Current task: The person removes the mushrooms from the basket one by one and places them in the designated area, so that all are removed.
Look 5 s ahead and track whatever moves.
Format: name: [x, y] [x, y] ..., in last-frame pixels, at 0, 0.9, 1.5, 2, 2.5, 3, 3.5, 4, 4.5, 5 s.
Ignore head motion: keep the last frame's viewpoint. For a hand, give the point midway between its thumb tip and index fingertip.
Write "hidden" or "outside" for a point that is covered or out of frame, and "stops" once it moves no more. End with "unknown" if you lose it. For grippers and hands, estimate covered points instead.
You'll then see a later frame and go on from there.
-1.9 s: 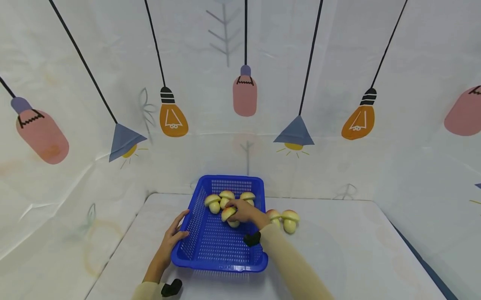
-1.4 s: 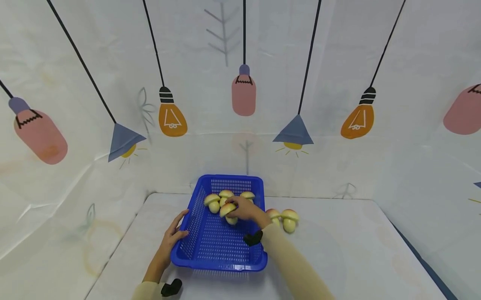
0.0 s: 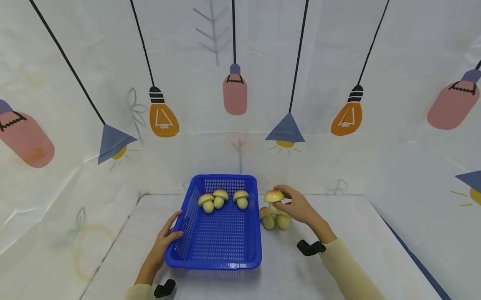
yellow toy mushroom with reddish cap: [274, 200] [302, 212] [304, 216] [305, 220] [305, 220] [303, 219] stops
right hand: [274, 198] [303, 210] [306, 214] [307, 218] [306, 218] [305, 218] [305, 218] [305, 217] [304, 217] [301, 211]

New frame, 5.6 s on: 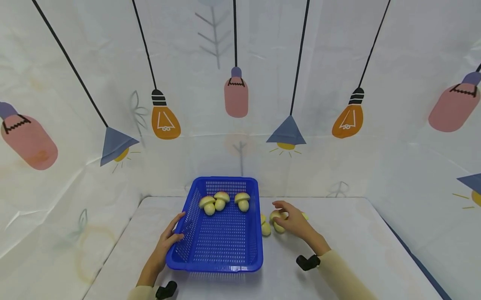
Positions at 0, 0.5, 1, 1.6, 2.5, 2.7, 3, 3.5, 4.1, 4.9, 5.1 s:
right hand: [276, 213] [274, 217] [277, 216] [261, 225] [268, 221] [267, 221] [268, 220] [274, 220] [275, 220] [273, 215] [272, 210]

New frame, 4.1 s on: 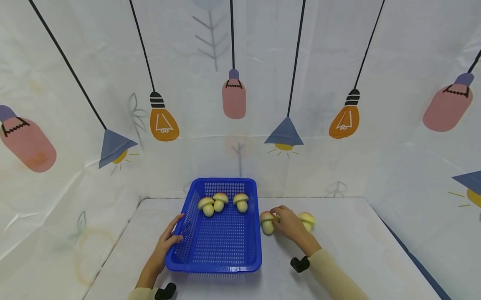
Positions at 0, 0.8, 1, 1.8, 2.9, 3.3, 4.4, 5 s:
yellow toy mushroom with reddish cap: [241, 203] [241, 203] [241, 203] [241, 203] [241, 203] [239, 206] [231, 215] [227, 217]
right hand: [273, 221] [271, 215] [271, 210] [240, 189] [227, 197] [226, 198] [225, 216] [225, 216]

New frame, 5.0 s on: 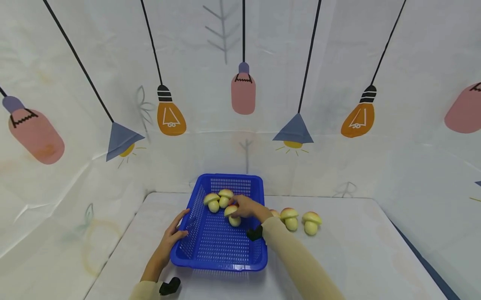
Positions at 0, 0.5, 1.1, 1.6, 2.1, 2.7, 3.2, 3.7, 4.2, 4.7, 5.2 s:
yellow toy mushroom with reddish cap: [233, 215] [231, 208] [236, 202] [248, 200] [277, 204] [320, 210] [334, 223] [332, 229] [330, 227] stops
right hand: [230, 214] [228, 206] [234, 198] [248, 197] [279, 202] [325, 206] [340, 222] [337, 227] [334, 223] [332, 222] [330, 220]

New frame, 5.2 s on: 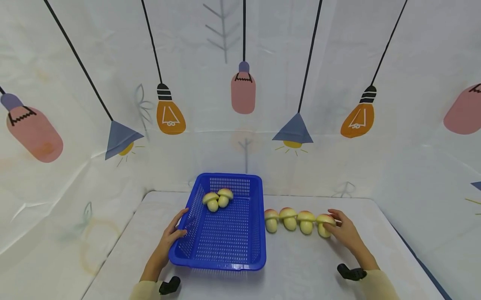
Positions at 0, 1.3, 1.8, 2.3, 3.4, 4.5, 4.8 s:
right hand: [329, 220] [328, 202] [299, 186] [269, 182] [233, 191] [227, 191] [225, 194]

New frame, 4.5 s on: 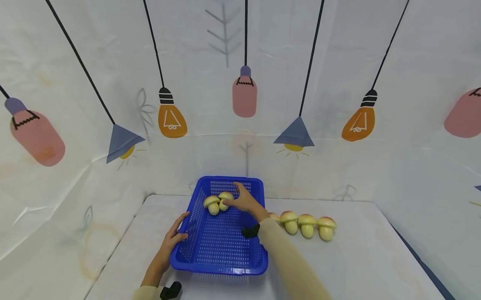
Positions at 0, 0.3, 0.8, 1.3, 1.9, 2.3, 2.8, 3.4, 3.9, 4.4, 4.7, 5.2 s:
yellow toy mushroom with reddish cap: [225, 200] [225, 201] [223, 206] [222, 208] [222, 212] [227, 208] [231, 200] [237, 192] [246, 196] [262, 202] [271, 206] [299, 217]
right hand: [228, 194] [227, 197] [224, 205] [222, 206] [221, 209] [227, 206] [229, 199] [236, 191] [247, 193] [265, 199] [274, 204] [305, 214]

